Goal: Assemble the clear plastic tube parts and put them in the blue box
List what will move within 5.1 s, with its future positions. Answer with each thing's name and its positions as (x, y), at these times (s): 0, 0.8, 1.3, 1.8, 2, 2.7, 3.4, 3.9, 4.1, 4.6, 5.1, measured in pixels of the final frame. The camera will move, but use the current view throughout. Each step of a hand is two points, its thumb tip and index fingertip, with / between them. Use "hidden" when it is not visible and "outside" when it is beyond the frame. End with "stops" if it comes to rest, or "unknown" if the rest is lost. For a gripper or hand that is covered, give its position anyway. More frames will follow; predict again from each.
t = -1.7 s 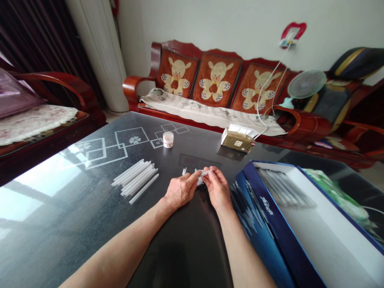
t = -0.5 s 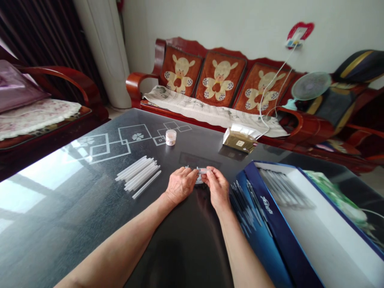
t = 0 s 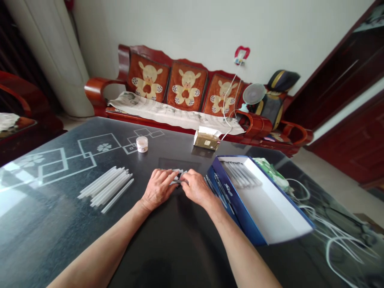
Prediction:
clear plastic pen tube: (181, 174) (243, 174) hidden hidden hidden hidden hidden hidden hidden hidden hidden
clear plastic pen tube: hidden hidden hidden hidden hidden (150, 185) (164, 182) (163, 180) stops
thin pen refill: hidden hidden hidden hidden hidden hidden (202, 180) (197, 168) (194, 169) (192, 170) (182, 172)
left hand: (175, 182)/(177, 171) (157, 170)/(160, 166) (150, 176)/(150, 177) (119, 195)/(118, 199) (118, 194)/(117, 197) (149, 192)/(155, 184) (174, 184)/(182, 176) (177, 177)/(177, 173) stops
right hand: (186, 181)/(181, 180) (247, 174)/(245, 175) (193, 198)/(188, 194) (190, 205)/(184, 203) (190, 205)/(185, 203) (202, 200)/(199, 198) (203, 177)/(202, 173) (199, 166)/(195, 166) (195, 167)/(192, 168) (191, 169)/(188, 168) (192, 167)/(193, 166)

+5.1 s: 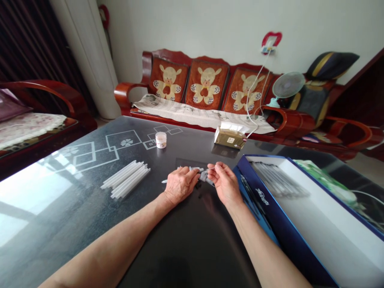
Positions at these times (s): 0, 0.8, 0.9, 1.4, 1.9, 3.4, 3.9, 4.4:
small black end plug: hidden (199, 193) (199, 193) (201, 172) (201, 172) hidden hidden hidden
left hand: (198, 175)/(198, 171) (191, 173)/(196, 163) (192, 172)/(196, 164) (196, 175)/(199, 170) (197, 177)/(200, 172) (200, 179)/(202, 176) stops
right hand: (217, 165)/(217, 165) (204, 198)/(198, 196) (202, 196)/(198, 196) (205, 175)/(203, 171) (204, 174)/(204, 171) (205, 172)/(203, 183) stops

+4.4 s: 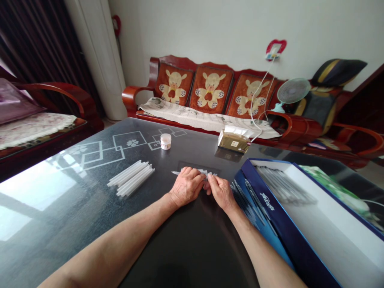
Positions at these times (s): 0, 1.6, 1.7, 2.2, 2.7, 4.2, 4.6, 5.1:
clear plastic pen tube: (188, 175) (184, 158) (185, 159) (192, 165) (196, 169) (198, 173) stops
left hand: (205, 181)/(206, 179) (188, 159)/(189, 157) (188, 161)/(189, 156) (193, 167)/(195, 163) (197, 172)/(199, 167) (201, 178)/(200, 179) (199, 178)/(200, 177) (200, 179)/(202, 175)
right hand: (209, 174)/(207, 187) (213, 173)/(210, 173) (214, 174)/(212, 173) (202, 185)/(194, 177) (211, 175)/(208, 165) (210, 173)/(208, 168) (208, 173)/(208, 172) (208, 176)/(208, 175)

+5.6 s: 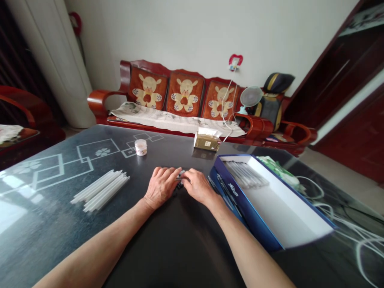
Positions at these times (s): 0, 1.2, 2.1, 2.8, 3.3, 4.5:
clear plastic pen tube: (181, 174) (240, 165) hidden hidden hidden hidden
clear plastic pen tube: hidden hidden hidden hidden (142, 191) (162, 183)
left hand: (178, 180)/(180, 169) (159, 170)/(164, 164) (132, 181)/(131, 183) (117, 189)/(114, 190) (136, 190)/(146, 183) (174, 180)/(176, 174)
right hand: (185, 178)/(181, 178) (243, 165)/(240, 165) (195, 187)/(190, 186) (195, 187)/(190, 186) (195, 187)/(190, 187) (200, 184)/(195, 182)

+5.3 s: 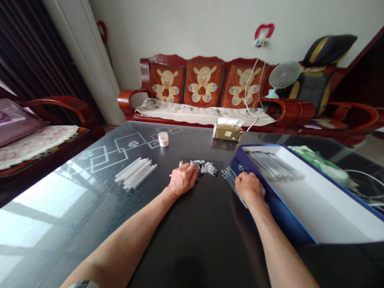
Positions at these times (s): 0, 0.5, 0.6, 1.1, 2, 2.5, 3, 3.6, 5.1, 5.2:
thin pen refill: hidden (220, 180) (219, 174) (220, 167) (207, 170) hidden hidden hidden hidden hidden
left hand: (197, 170)/(197, 167) (199, 171)/(200, 165) (199, 171)/(201, 166) (201, 173)/(201, 169) (199, 173)/(199, 173) (195, 168)/(198, 161) (199, 171)/(201, 167) (201, 175)/(203, 172) stops
right hand: (238, 178)/(238, 181) (219, 168)/(216, 164) (214, 171)/(212, 165) (214, 167)/(212, 166) (223, 165)/(222, 164) (199, 181)/(194, 176) (206, 172)/(204, 170) (204, 173)/(203, 171) (207, 173)/(206, 176) (206, 174)/(205, 176)

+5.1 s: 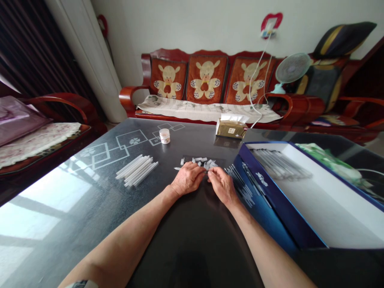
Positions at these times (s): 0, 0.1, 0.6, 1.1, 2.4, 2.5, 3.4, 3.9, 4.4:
clear plastic pen tube: (190, 170) (191, 170) (191, 169) (191, 169) (194, 161) (193, 162) (177, 153) (180, 153) (193, 165)
clear pen cap: hidden hidden hidden hidden hidden hidden hidden (191, 165) (210, 166)
left hand: (204, 173)/(206, 172) (205, 174)/(206, 172) (205, 174)/(206, 172) (205, 175)/(206, 172) (195, 158)/(196, 166) (194, 157)/(196, 162) (180, 150)/(182, 151) (182, 151)/(185, 152) (200, 170)/(205, 164)
right hand: (210, 171)/(208, 174) (209, 172)/(208, 174) (210, 172)/(208, 174) (210, 173)/(208, 175) (207, 173)/(204, 176) (204, 175)/(201, 178) (197, 170)/(191, 167) (194, 171)/(191, 171) (215, 167)/(211, 165)

